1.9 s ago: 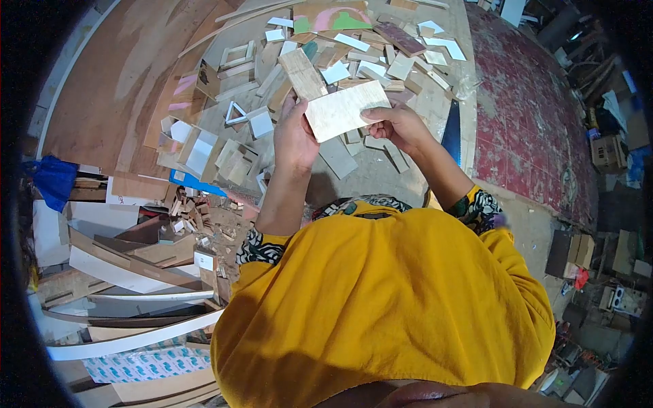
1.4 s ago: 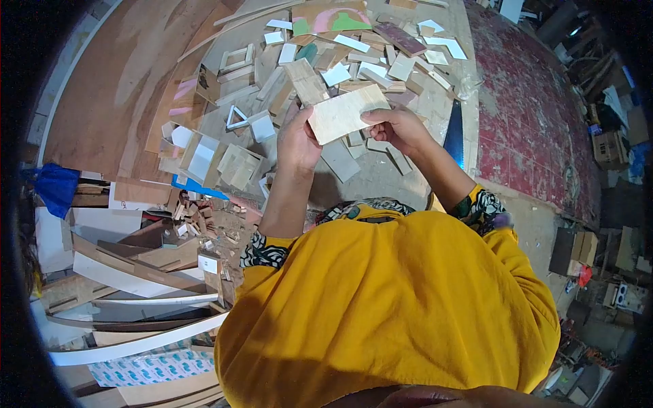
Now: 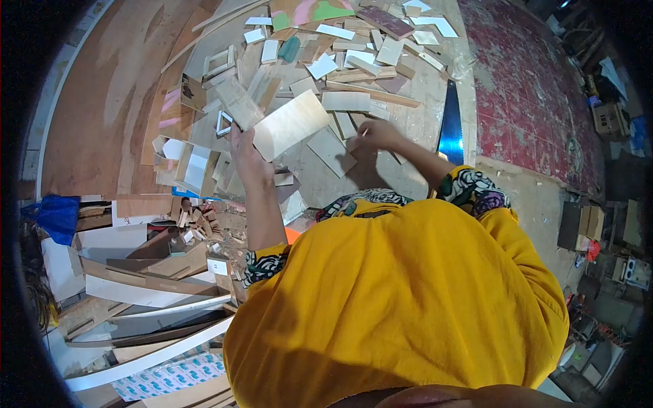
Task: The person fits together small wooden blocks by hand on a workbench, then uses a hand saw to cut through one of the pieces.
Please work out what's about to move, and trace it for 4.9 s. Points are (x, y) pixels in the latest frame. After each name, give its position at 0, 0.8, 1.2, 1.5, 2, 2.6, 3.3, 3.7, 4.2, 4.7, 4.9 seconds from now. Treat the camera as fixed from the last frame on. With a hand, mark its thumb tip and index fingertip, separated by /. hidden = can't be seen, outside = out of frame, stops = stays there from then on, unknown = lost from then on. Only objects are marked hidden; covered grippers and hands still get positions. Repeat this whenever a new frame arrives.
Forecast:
narrow wooden block: (240, 105) (295, 115) (312, 113) (315, 130) (323, 136) (332, 135) (333, 132) (335, 132) (336, 135) (334, 127) (334, 126)
wide cream plywood piece: (291, 125) (324, 164) (336, 165) (339, 172) (347, 174) (352, 172) (352, 167) (356, 170) (357, 173) (355, 163) (356, 163)
whitish rectangular wooden board: (332, 152) (354, 134) (355, 87) (346, 98) (337, 107) (347, 107) (350, 105) (351, 108) (360, 115) (359, 108) (358, 108)
left hand: (253, 130)/(249, 107) (293, 148)/(290, 119) (306, 146)/(306, 116) (310, 151)/(313, 120) (320, 152)/(325, 122) (327, 150)/(328, 119) (326, 147)/(320, 115) (330, 146)/(331, 115) (332, 149)/(341, 125) (329, 139)/(338, 118) (329, 138)/(339, 118)
right hand: (355, 141)/(360, 133) (373, 153)/(374, 139) (370, 79)/(365, 69) (364, 89)/(350, 73) (353, 104)/(347, 85) (357, 102)/(340, 81) (359, 99)/(342, 79) (358, 98)/(343, 81) (357, 104)/(345, 91) (350, 97)/(335, 82) (351, 97)/(335, 84)

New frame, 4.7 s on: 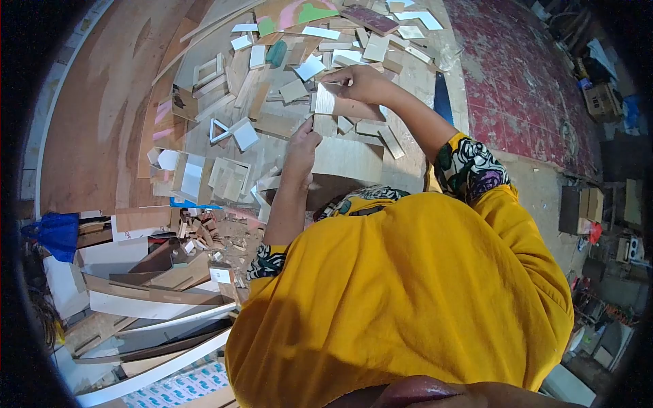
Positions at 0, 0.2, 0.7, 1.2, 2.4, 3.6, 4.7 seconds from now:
narrow wooden block: (324, 124) (324, 124) (332, 128) (350, 145) (365, 182) stops
wide cream plywood piece: (348, 159) (349, 159) (354, 162) (371, 172) (362, 212) stops
whitish rectangular wooden board: (347, 104) (346, 104) (354, 109) (368, 126) (382, 175) stops
left hand: (320, 137)/(327, 116) (320, 136)/(328, 115) (326, 139)/(335, 121) (348, 156)/(354, 141) (356, 187)/(358, 170) stops
right hand: (338, 94)/(322, 81) (339, 94)/(322, 82) (343, 98)/(330, 86) (354, 118)/(346, 113) (388, 175)/(387, 157) (390, 174)/(393, 161) (392, 174)/(393, 166)

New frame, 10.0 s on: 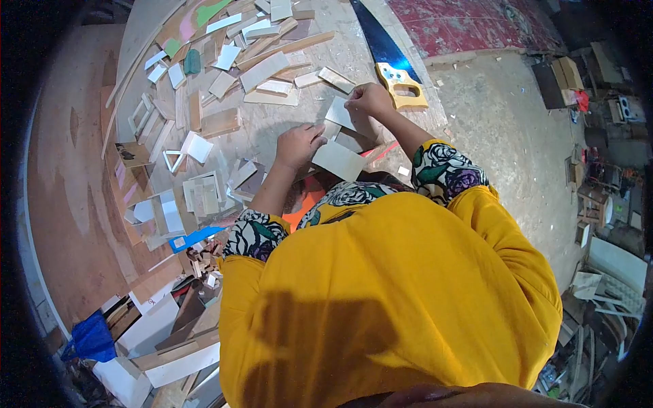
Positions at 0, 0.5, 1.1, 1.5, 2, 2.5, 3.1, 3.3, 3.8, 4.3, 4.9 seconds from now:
narrow wooden block: (331, 130) (331, 129) (330, 130) (331, 129) (331, 129) (331, 129) (332, 129) (332, 129) (335, 121) stops
whitish rectangular wooden board: (346, 114) (346, 115) (344, 114) (343, 114) (343, 114) (343, 114) (344, 115) (344, 115) (344, 80) (340, 53) (340, 53)
hand saw with yellow handle: (389, 57) (389, 57) (389, 57) (389, 57) (389, 57) (389, 57) (389, 57) (389, 57) (389, 57) (390, 56) (410, 55)
right hand: (348, 107)/(354, 103) (348, 106)/(356, 103) (347, 105)/(355, 102) (346, 107)/(352, 102) (346, 107)/(353, 103) (346, 107)/(352, 102) (347, 106)/(349, 100) (347, 107)/(349, 101) (347, 69)/(351, 66) (391, 102)/(395, 84) (418, 102)/(420, 99)

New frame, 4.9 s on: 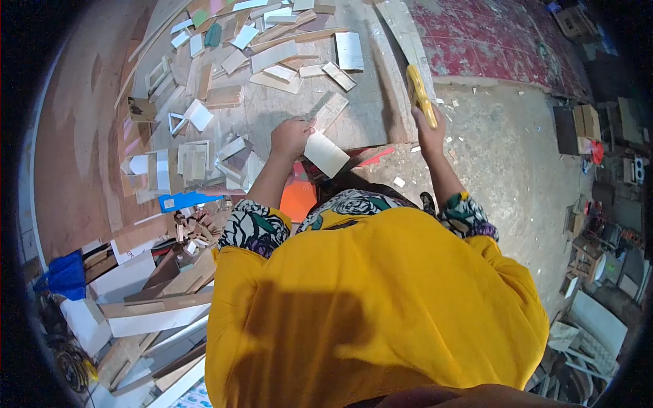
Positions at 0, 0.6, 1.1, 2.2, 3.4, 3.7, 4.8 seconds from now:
wide cream plywood piece: (325, 154) (322, 153) (322, 152) (322, 152) (324, 152) (324, 152) (306, 142)
hand saw with yellow handle: (411, 61) (363, 152) (362, 153) (360, 151) stops
left hand: (313, 129)/(313, 123) (309, 131)/(311, 127) (311, 129)/(309, 127) (310, 131)/(307, 127) (309, 127)/(303, 122) (308, 129)/(299, 128) (297, 153)/(297, 122)
right hand: (411, 110)/(415, 107) (394, 190)/(403, 189) (391, 188)/(398, 187) (391, 185)/(394, 185) (390, 189)/(394, 189) (391, 189)/(394, 186) (395, 187)/(395, 184)

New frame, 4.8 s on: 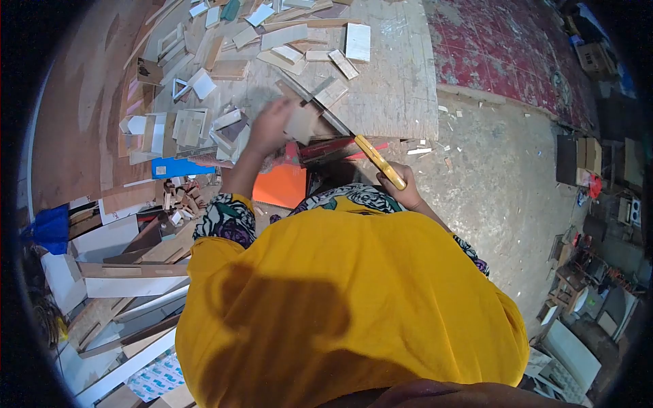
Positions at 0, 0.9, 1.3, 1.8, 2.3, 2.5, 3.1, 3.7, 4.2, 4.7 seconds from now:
narrow wooden block: (328, 94) (329, 95) (330, 95) (328, 95) (330, 96) (329, 94) (329, 92) (416, 100) stops
wide cream plywood piece: (301, 123) (225, 63) stops
hand saw with yellow handle: (347, 132) (342, 136) (342, 136) (342, 136) (344, 138) (340, 136) (349, 146) (414, 151) (408, 148) (403, 148)
left hand: (290, 132)/(294, 102) (317, 118)/(308, 104) (316, 117)/(307, 103) (315, 117)/(306, 102) (313, 118)/(306, 103) (312, 117)/(305, 103) (311, 115)/(305, 98) (391, 103)/(395, 90) stops
right hand: (381, 179)/(382, 177) (372, 185)/(378, 182) (372, 184)/(378, 181) (370, 186)/(376, 182) (369, 189)/(374, 186) (366, 188)/(370, 185) (375, 198)/(378, 195) (410, 206)/(414, 206) (400, 199)/(401, 204) (385, 201)/(390, 205)

